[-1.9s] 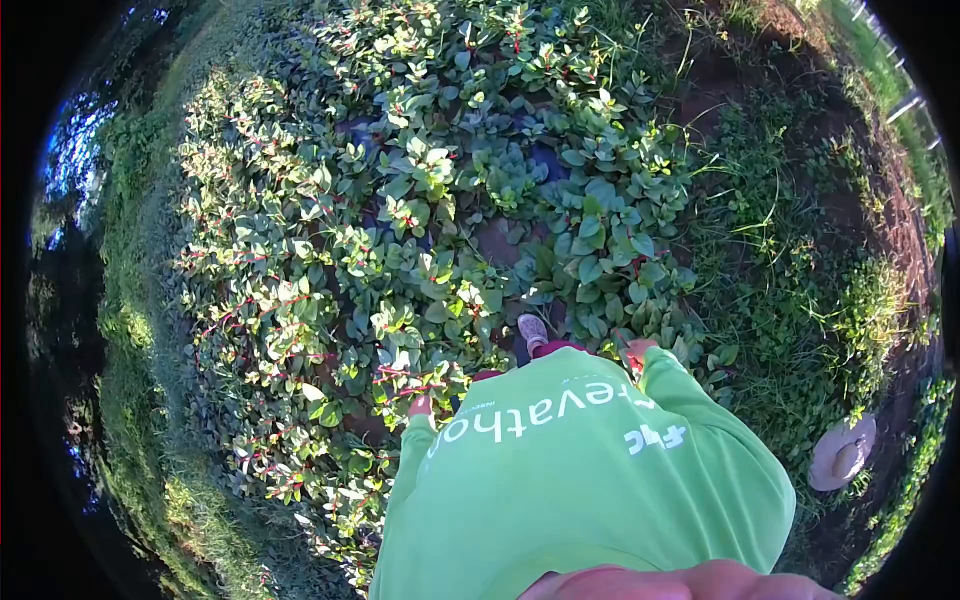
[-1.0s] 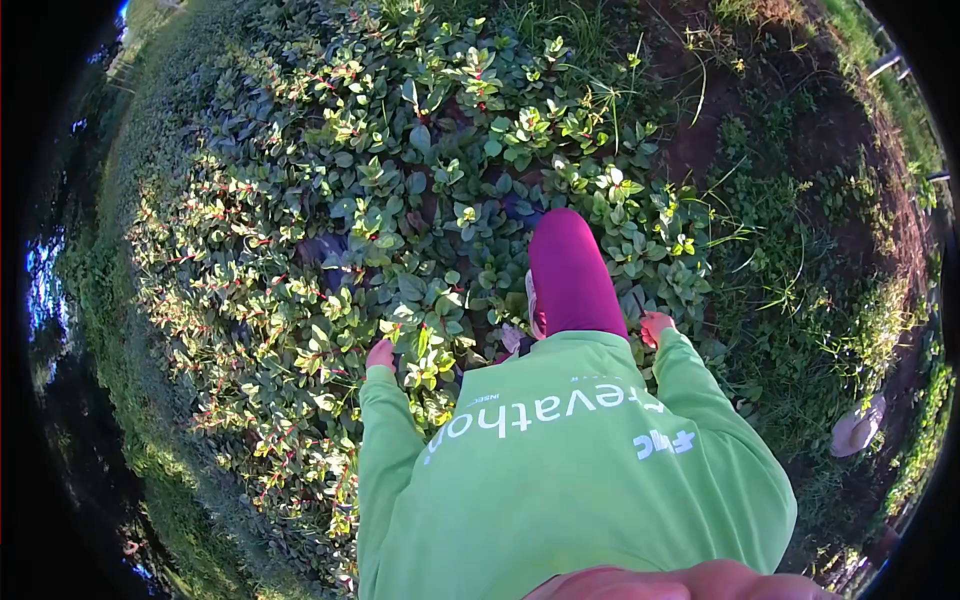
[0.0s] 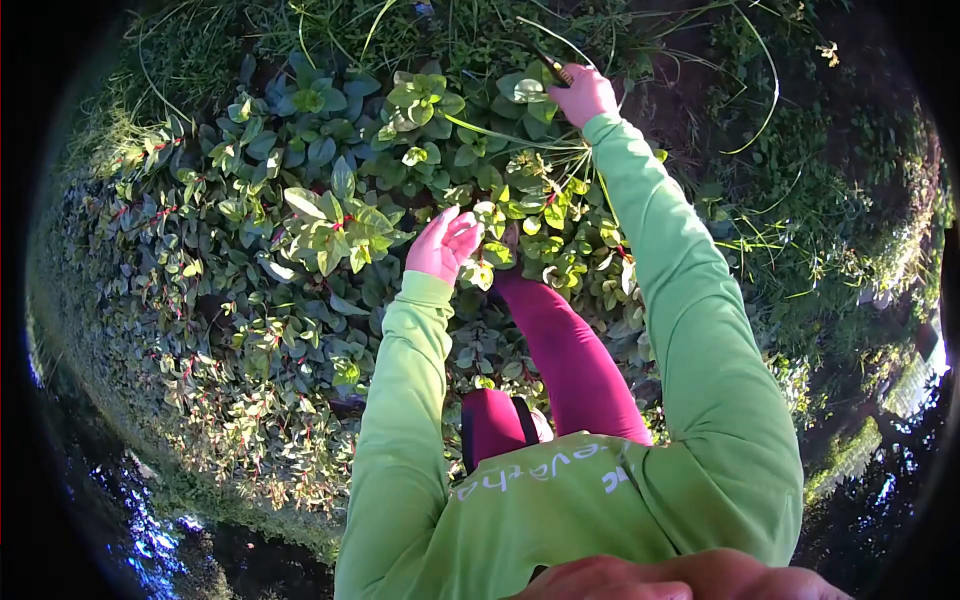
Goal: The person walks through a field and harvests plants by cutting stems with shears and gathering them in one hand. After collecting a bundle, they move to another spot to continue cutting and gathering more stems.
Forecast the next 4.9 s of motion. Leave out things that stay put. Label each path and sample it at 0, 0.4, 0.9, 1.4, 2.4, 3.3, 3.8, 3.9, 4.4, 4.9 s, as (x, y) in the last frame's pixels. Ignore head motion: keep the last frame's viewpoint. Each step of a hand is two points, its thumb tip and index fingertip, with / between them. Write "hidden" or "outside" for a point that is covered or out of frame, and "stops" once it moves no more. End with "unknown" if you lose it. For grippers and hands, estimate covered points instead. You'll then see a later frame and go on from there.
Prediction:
small knife with yellow-black handle: (554, 69) (565, 194) (522, 180) (483, 169) (298, 427) (309, 81) (277, 213) (278, 216) (252, 239) (230, 259)
bunch of leafy red-stemmed spinach: hidden (519, 207) (510, 236) (444, 329) (333, 438) (246, 310) (281, 210) (294, 212) (291, 215) (265, 325)
left hand: (444, 219)/(457, 212) (520, 238)/(517, 237) (492, 261)/(495, 263) (430, 372)/(453, 356) (348, 462)/(348, 452) (247, 310)/(250, 293) (284, 200)/(293, 194) (297, 208)/(301, 208) (295, 211)/(300, 217) (270, 339)/(280, 354)
right hand: (552, 92)/(563, 77) (553, 214)/(556, 190) (583, 189)/(571, 185) (481, 189)/(492, 165) (303, 433)/(300, 420) (310, 109)/(325, 78) (277, 222)/(282, 207) (278, 222)/(285, 210) (306, 153)/(307, 148) (234, 269)/(237, 261)

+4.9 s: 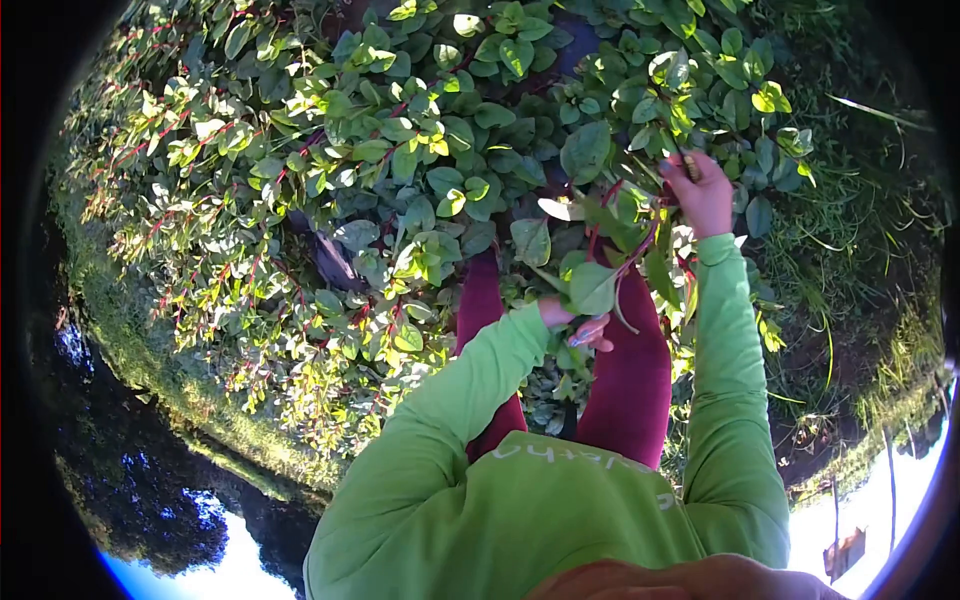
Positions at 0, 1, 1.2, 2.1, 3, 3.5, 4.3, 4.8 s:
small knife with yellow-black handle: (679, 156) (502, 176) (488, 161) hidden hidden hidden (496, 137) (428, 163)
bunch of leafy red-stemmed spinach: (603, 267) (441, 211) (441, 212) (407, 222) (394, 311) (430, 223) (405, 268) (415, 312)
left hand: (598, 299)/(579, 324) (453, 218)/(463, 242) (455, 219)/(465, 245) (408, 244)/(421, 248) (383, 358)/(402, 356) (437, 237)/(453, 241) (405, 298)/(425, 291) (416, 355)/(437, 351)
right hand: (668, 168)/(672, 163) (470, 207)/(484, 187) (485, 192)/(507, 174) (526, 98)/(529, 88) (445, 168)/(426, 136) (442, 277)/(425, 263) (501, 143)/(503, 131) (430, 174)/(435, 165)

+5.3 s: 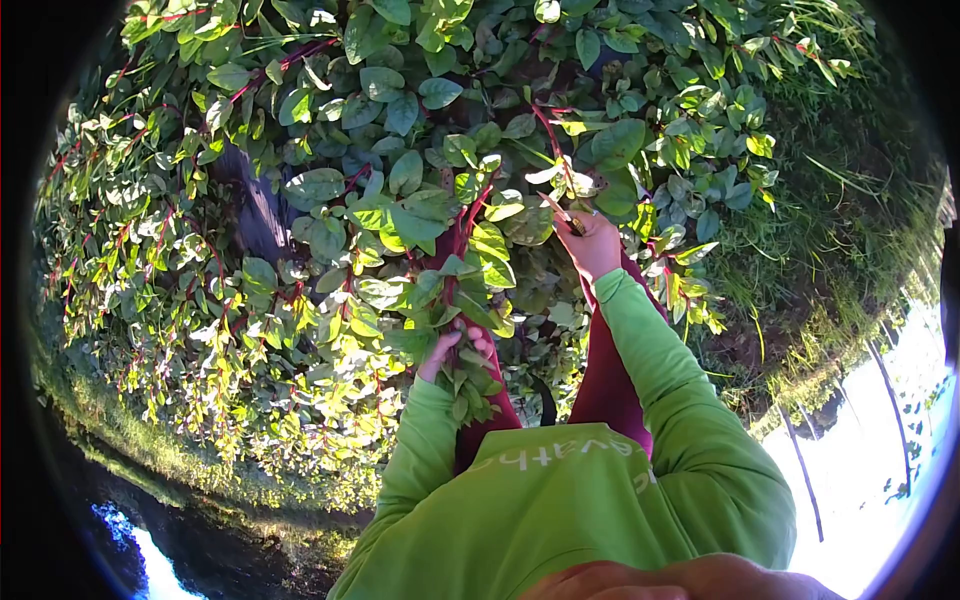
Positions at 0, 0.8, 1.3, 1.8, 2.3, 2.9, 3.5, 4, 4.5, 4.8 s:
small knife with yellow-black handle: (564, 216) (514, 101) (470, 20) (345, 318) hidden hidden (412, 32) stops
bunch of leafy red-stemmed spinach: (450, 285) (389, 302) (314, 346) (325, 251) (352, 234) (312, 202) (380, 27) (383, 17) (348, 138) (356, 69)
left hand: (459, 334)/(464, 319) (389, 359)/(392, 358) (321, 389)/(332, 392) (340, 250)/(366, 244) (365, 238)/(381, 236) (308, 240)/(339, 217) (415, 37)/(439, 36) (408, 18)/(434, 27) (339, 185)/(368, 179) (374, 67)/(410, 76)
right hand: (558, 226)/(561, 212) (453, 82)/(460, 46) (456, 60)/(465, 50) (355, 317)/(350, 303) (443, 138)/(441, 135) outside (419, 37)/(406, 13) (569, 14)/(566, 5) outside (426, 32)/(419, 14)

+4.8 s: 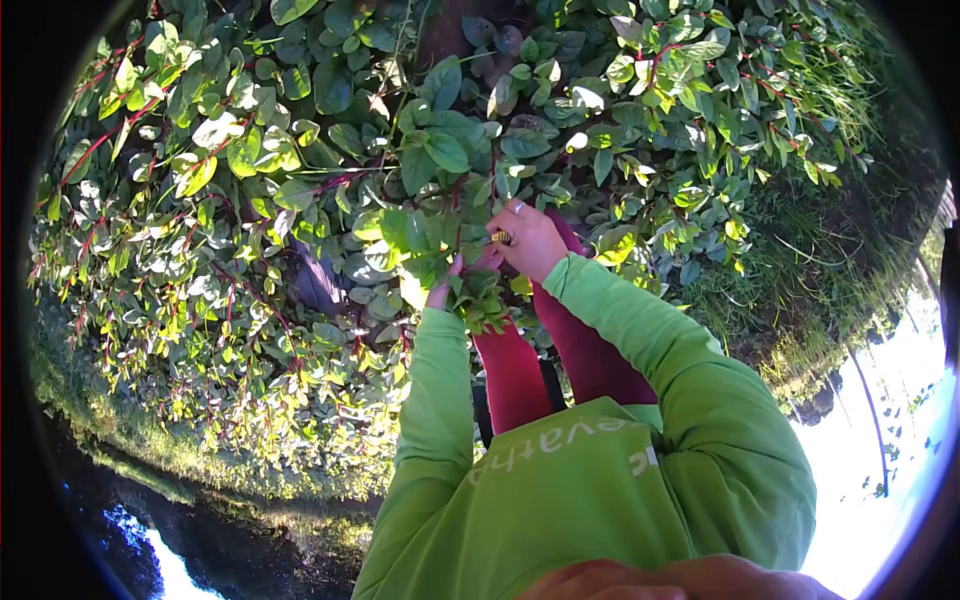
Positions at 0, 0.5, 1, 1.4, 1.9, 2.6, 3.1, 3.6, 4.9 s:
small knife with yellow-black handle: (495, 238) (544, 202) (579, 177) (419, 189) (462, 164) (538, 130) (430, 147) (323, 179) (421, 253)
bunch of leafy red-stemmed spinach: (442, 247) (459, 237) (428, 287) (391, 327) (417, 258) (450, 184) (404, 253) (406, 338) (405, 309)
left hand: (459, 253)/(483, 254) (479, 252)/(491, 252) (431, 317)/(450, 312) (395, 366)/(415, 356) (416, 278)/(430, 265) (458, 201)/(480, 190) (399, 282)/(440, 259) (430, 372)/(445, 358) (408, 317)/(416, 304)
right hand: (500, 239)/(496, 227) (532, 181)/(532, 166) (577, 185)/(577, 172) (446, 187)/(425, 174) (442, 190)/(441, 183) (524, 161)/(534, 151) (576, 174)/(573, 156) (341, 199)/(341, 177) (419, 258)/(417, 245)

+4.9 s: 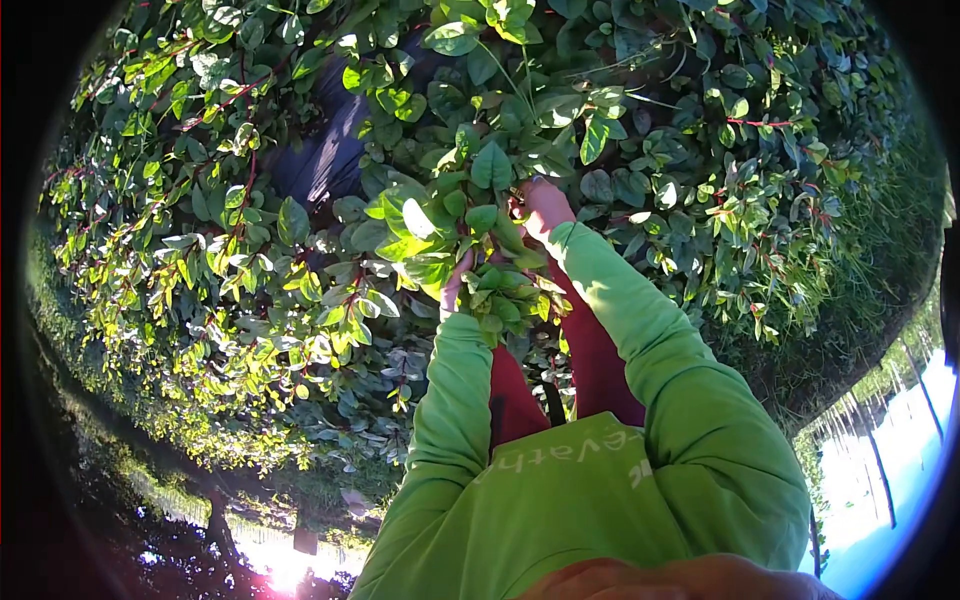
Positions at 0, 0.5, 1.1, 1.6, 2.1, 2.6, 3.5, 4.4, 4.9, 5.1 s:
small knife with yellow-black handle: (516, 204) (527, 191) (586, 187) outside (595, 71) hidden hidden hidden hidden (693, 267)
bunch of leafy red-stemmed spinach: (468, 240) (472, 255) (454, 271) (478, 128) (487, 93) (475, 127) (713, 150) (774, 225) (808, 204) (810, 203)
left hand: (468, 250)/(481, 243) (465, 270)/(494, 247) (458, 315)/(479, 281) (451, 140)/(481, 127) (496, 95)/(515, 86) (484, 134)/(503, 119) (705, 166)/(712, 172) (771, 234)/(762, 239) (812, 212)/(792, 218) (818, 206)/(801, 209)
right hand: (513, 206)/(516, 194) (532, 201)/(531, 184) (589, 190)/(590, 178) outside (588, 76)/(593, 64) (522, 43)/(507, 40) (734, 244)/(740, 238) (762, 276)/(759, 273) (712, 239)/(713, 236) (691, 269)/(694, 268)

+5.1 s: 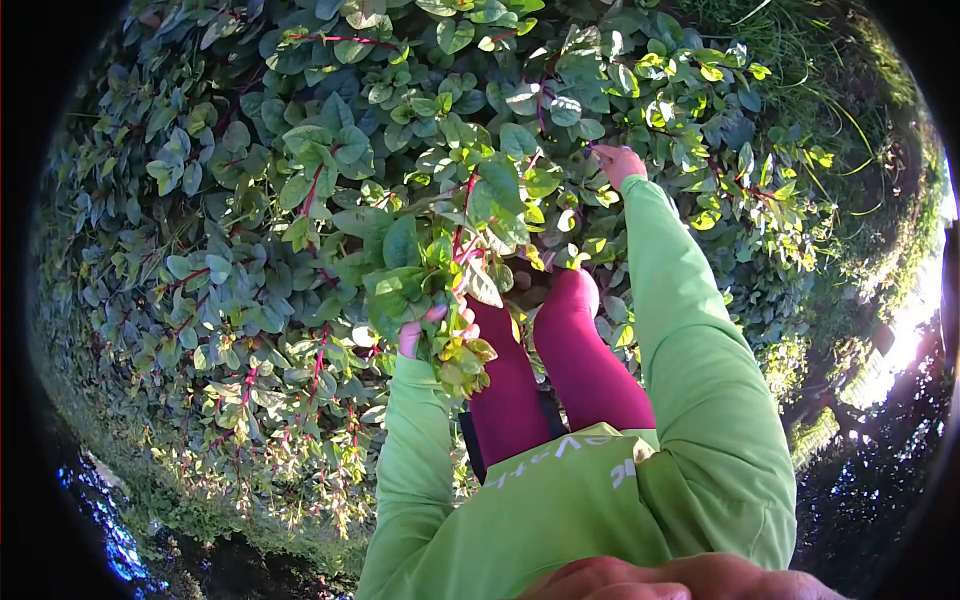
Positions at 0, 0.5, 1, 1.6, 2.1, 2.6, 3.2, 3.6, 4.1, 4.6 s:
small knife with yellow-black handle: (595, 153) (592, 176) (597, 201) (608, 169) (614, 150) (569, 258) (640, 137) (609, 125) (565, 111) (276, 73)
bunch of leafy red-stemmed spinach: (435, 270) (470, 263) (545, 201) (512, 226) (447, 281) (457, 292) (563, 233) (556, 249) (507, 267) (408, 277)
left hand: (440, 306)/(460, 285) (490, 300)/(503, 281) (551, 208)/(563, 205) (511, 257)/(529, 239) (447, 389)/(465, 354) (451, 322)/(468, 306) (558, 248)/(583, 232) (563, 272)/(574, 253) (512, 313)/(532, 289) (414, 309)/(444, 285)
right hand: (600, 164)/(596, 144) (581, 201)/(582, 189) (608, 218)/(612, 207) (575, 134)/(564, 124) (606, 176)/(604, 168) (554, 241)/(541, 249) (626, 154)/(635, 150) (615, 145)/(612, 136) (567, 120)/(568, 111) (276, 92)/(290, 83)

